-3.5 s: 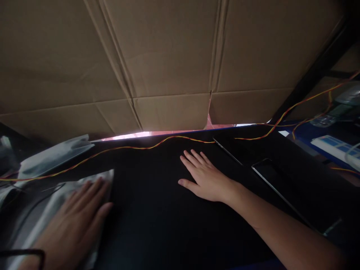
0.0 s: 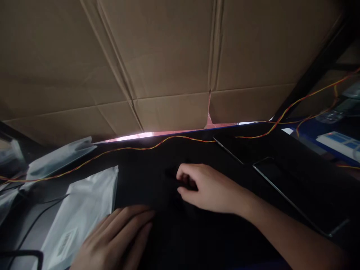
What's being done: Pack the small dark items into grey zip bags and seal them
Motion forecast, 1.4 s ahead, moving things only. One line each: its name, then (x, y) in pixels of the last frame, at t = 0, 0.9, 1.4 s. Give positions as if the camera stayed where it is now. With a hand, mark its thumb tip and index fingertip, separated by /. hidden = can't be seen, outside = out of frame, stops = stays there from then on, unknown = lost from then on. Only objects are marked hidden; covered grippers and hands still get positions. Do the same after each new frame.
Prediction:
left hand: (140, 231)/(152, 217) (144, 192)/(135, 188) (139, 264)/(147, 234)
right hand: (179, 191)/(179, 187) (230, 144)/(217, 138) (205, 217)/(209, 220)

